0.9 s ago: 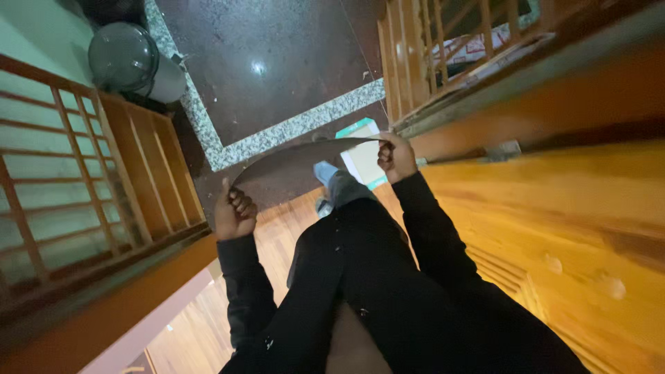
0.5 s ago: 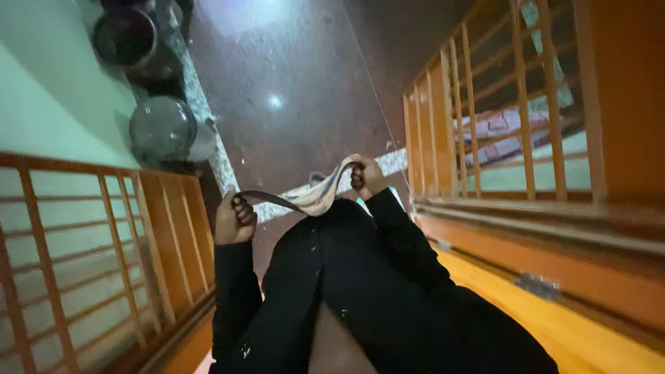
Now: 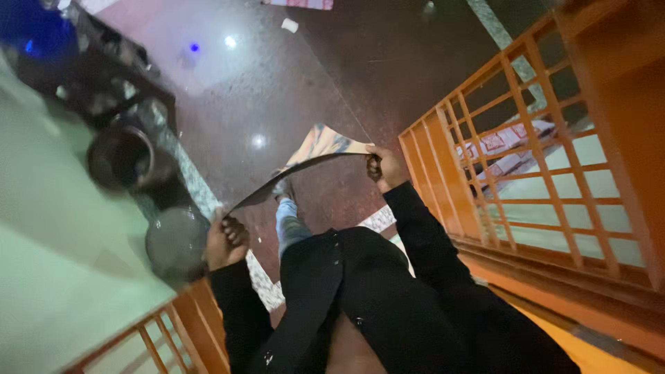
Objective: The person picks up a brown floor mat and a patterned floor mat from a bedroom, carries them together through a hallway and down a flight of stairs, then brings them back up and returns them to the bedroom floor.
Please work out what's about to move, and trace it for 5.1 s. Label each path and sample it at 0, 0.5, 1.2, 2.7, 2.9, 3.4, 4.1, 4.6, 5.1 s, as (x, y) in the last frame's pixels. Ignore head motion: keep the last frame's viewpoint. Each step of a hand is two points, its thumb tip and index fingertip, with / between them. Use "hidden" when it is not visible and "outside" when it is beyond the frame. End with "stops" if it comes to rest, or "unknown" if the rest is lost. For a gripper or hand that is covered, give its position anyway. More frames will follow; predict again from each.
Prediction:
beige and blue patterned floor mat with brown underside: (310, 154) (277, 80) outside outside outside outside outside outside outside
left hand: (213, 209)/(221, 225) (201, 47)/(201, 62) outside outside outside outside outside outside outside
right hand: (370, 147)/(376, 158) (357, 77)/(356, 87) (475, 9)/(472, 14) outside outside outside/(663, 15) outside outside outside

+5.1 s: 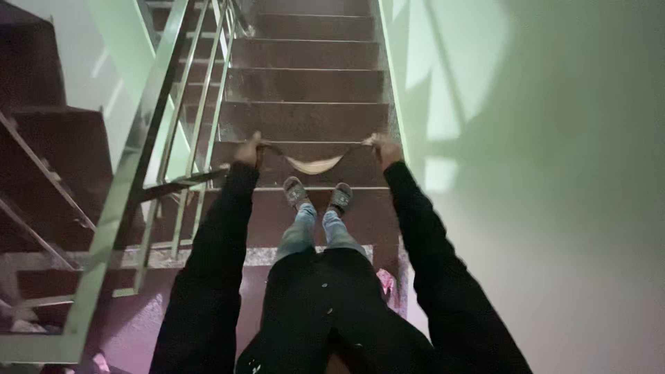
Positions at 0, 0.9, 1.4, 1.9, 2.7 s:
beige and blue patterned floor mat with brown underside: (314, 164) (314, 92) (314, 131) outside (301, 141)
left hand: (257, 133)/(259, 148) (274, 129)/(272, 138) (263, 122)/(261, 126) (196, 23)/(205, 35) (263, 154)/(258, 163)
right hand: (375, 136)/(374, 145) (355, 141)/(357, 146) (353, 135)/(355, 143) (363, 37)/(362, 52) (340, 155)/(342, 159)

